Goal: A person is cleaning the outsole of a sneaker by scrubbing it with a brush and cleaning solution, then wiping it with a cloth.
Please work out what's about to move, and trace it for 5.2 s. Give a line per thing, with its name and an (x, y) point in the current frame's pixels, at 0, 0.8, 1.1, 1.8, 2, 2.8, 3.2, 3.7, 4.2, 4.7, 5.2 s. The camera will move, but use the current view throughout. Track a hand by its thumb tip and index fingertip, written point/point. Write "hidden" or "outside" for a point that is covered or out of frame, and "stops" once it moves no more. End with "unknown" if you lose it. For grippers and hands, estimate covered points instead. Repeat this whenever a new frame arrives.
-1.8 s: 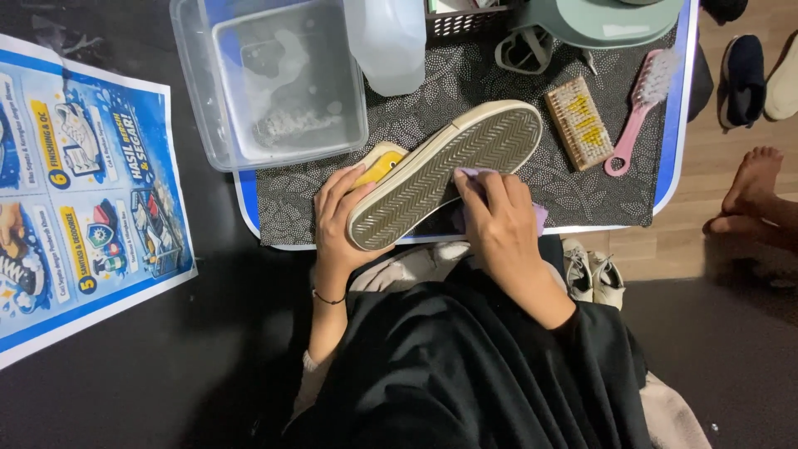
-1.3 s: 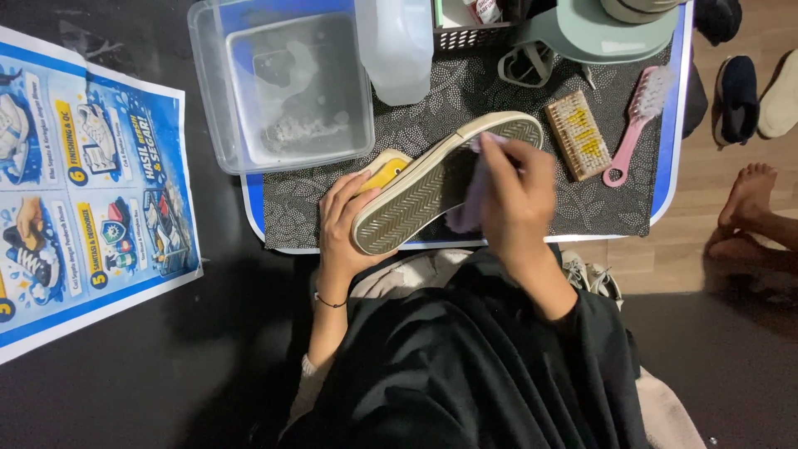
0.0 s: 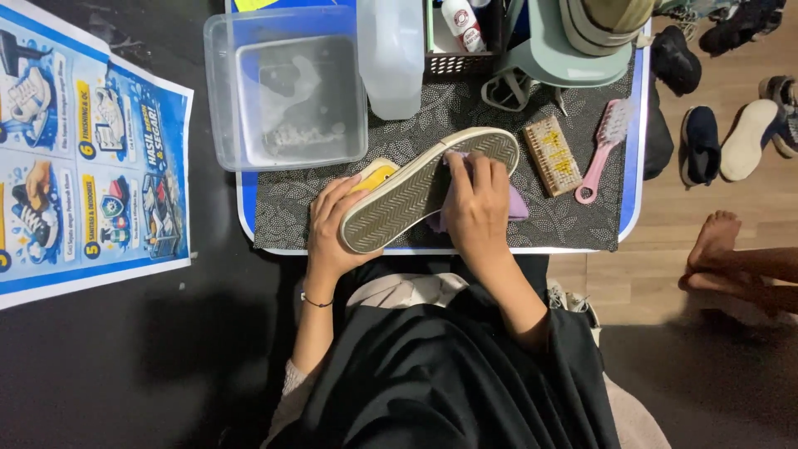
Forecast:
purple cloth: (512, 202) (510, 195) (514, 194) (512, 194) (509, 192) (501, 187) (513, 197) (510, 198) (507, 200) (511, 197) (455, 198)
right hand: (461, 171)/(448, 156) (457, 167)/(442, 160) (461, 164)/(446, 157) (456, 169)/(442, 165) (451, 169)/(437, 161) (445, 176)/(432, 168) (460, 172)/(447, 164) (455, 175)/(445, 171) (454, 178)/(442, 176) (455, 173)/(442, 173) (468, 171)/(460, 156)

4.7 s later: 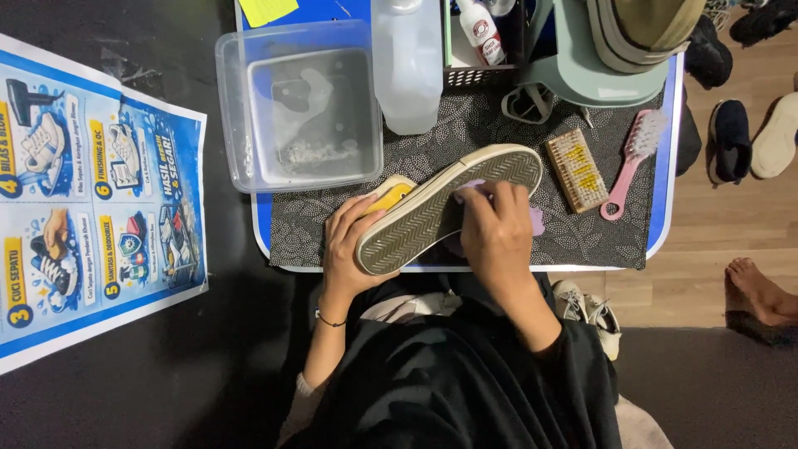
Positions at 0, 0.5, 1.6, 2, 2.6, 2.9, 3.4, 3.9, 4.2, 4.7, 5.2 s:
purple cloth: (535, 221) (475, 220) (538, 219) (477, 223) (485, 223) (544, 221) (479, 225) (478, 226) (541, 218) (521, 203) (527, 211)
right hand: (475, 194)/(462, 195) (488, 191)/(480, 177) (483, 186)/(472, 170) (497, 181)/(481, 171) (515, 187)/(505, 180) (495, 174)/(482, 166) (501, 174)/(487, 170) (505, 178)/(492, 172) (491, 179)/(480, 173) (454, 191)/(455, 190) (454, 190)/(465, 189)

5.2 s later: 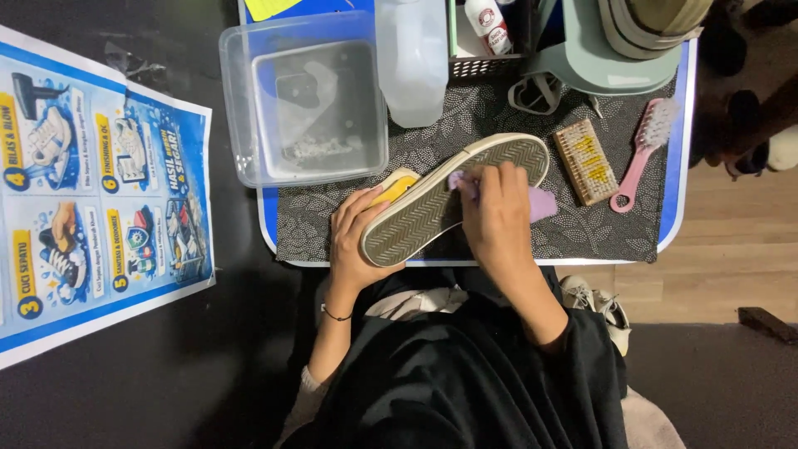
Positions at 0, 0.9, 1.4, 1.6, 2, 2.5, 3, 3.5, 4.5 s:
purple cloth: (536, 203) (530, 208) (488, 216) (452, 181) (443, 218) (381, 231) (482, 149) (451, 159) (546, 186)
left hand: (414, 263)/(389, 203) (410, 261)/(385, 202) (408, 258)/(386, 199) (407, 258)/(385, 199) (405, 254)/(386, 204) (395, 240)/(388, 204) (408, 259)/(389, 201) stops
right hand: (461, 182)/(472, 181) (452, 199)/(459, 201) (520, 168)/(516, 164) (438, 218)/(448, 169) (381, 240)/(390, 236) (379, 240)/(388, 238) (476, 165)/(494, 171) (442, 160)/(467, 159) (541, 195)/(564, 166)

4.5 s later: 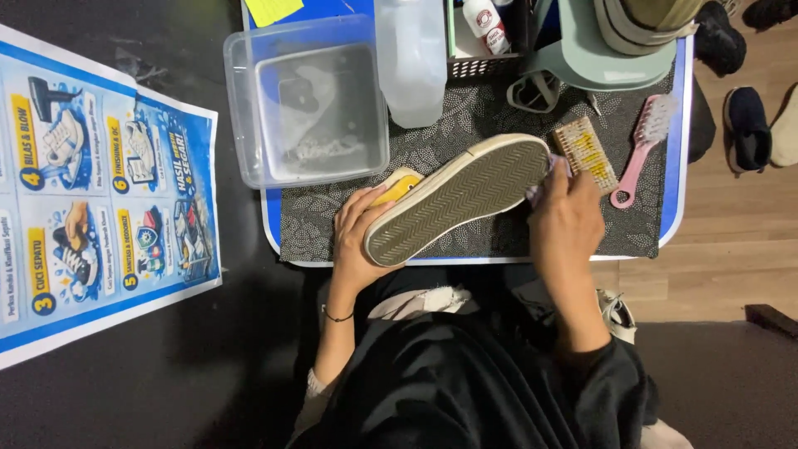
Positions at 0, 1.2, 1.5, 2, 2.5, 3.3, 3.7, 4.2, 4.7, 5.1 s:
purple cloth: (545, 182) (529, 207) (532, 193) (548, 211) (540, 217) (530, 224) (542, 195) (543, 178) (531, 200) (534, 215)
right hand: (540, 191)/(563, 162) (540, 210)/(541, 192) (542, 193)/(541, 163) (563, 184)/(556, 159) (559, 192)/(559, 169) (549, 202)/(544, 180) (556, 168)/(556, 163) (557, 174)/(547, 167) (542, 192)/(541, 175) (554, 186)/(545, 170)

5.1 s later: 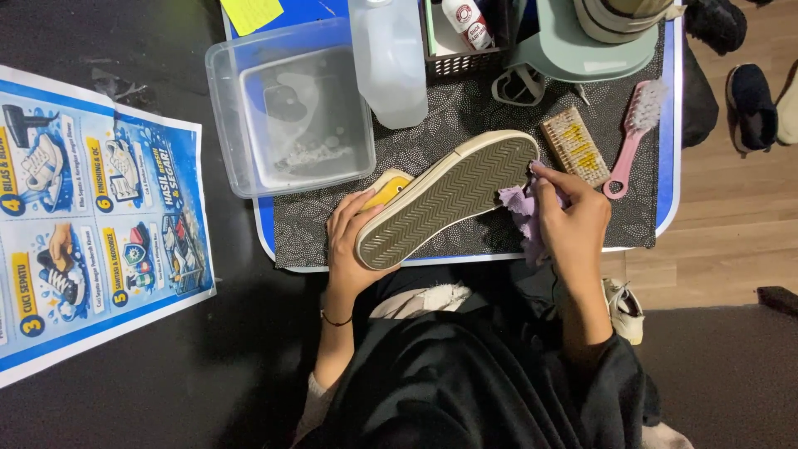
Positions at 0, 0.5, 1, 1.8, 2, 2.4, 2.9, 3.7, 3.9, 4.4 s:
yellow and cream sneaker: (441, 198) (441, 198) (444, 195) (441, 201) (444, 209) (437, 201) (429, 189) stops
purple cloth: (524, 212) (484, 180) (373, 238) (502, 166) (559, 194) (660, 190) (648, 165) (654, 186) stops
wooden scrub brush: (575, 147) (575, 147) (575, 147) (575, 147) (575, 147) (575, 147) (575, 147) (543, 169) (422, 208) (466, 162)
left hand: (408, 260)/(382, 207) (407, 261)/(381, 206) (390, 235)/(377, 206) (410, 264)/(385, 213) (402, 256)/(391, 234) (403, 249)/(402, 241) (394, 240)/(385, 215) (374, 256)/(384, 234) (378, 249)/(383, 235) (378, 240)/(381, 244)
right hand: (543, 182)/(533, 166) (489, 177)/(511, 138) (364, 269)/(357, 255) (508, 164)/(526, 172) (562, 185)/(586, 185) (692, 186)/(707, 175) (566, 197)/(610, 174) (538, 190)/(550, 136) (420, 227)/(420, 210) (474, 172)/(479, 178)

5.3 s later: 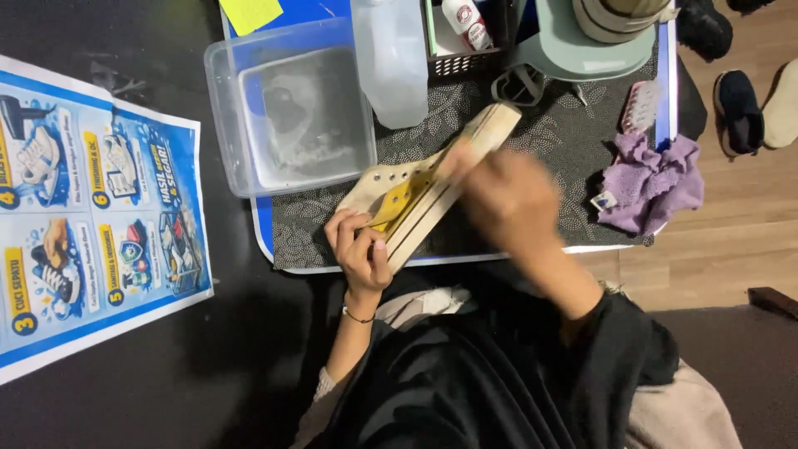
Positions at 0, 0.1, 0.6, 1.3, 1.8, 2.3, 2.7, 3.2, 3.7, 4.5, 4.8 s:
wooden scrub brush: (460, 158) (505, 111) (436, 183) (470, 139) (405, 220) (397, 240) (382, 256) (396, 228) (512, 111) (524, 103) (518, 112)
left hand: (383, 237)/(382, 244) (384, 236)/(383, 242) (374, 235)/(378, 241) (411, 305)/(376, 285) (607, 433)/(573, 390) outside/(752, 446) (499, 317)/(469, 277) (409, 257)/(366, 209) (417, 258)/(388, 221) (421, 260)/(396, 228) (421, 260)/(397, 227)
right hand: (463, 171)/(463, 162) (500, 123)/(501, 115) (445, 195)/(437, 184) (458, 165)/(457, 148) (413, 227)/(406, 211) (412, 241)/(406, 230) (405, 317)/(386, 245) (407, 235)/(409, 219) (486, 139)/(493, 123) (504, 127)/(509, 111) (507, 131)/(502, 111)

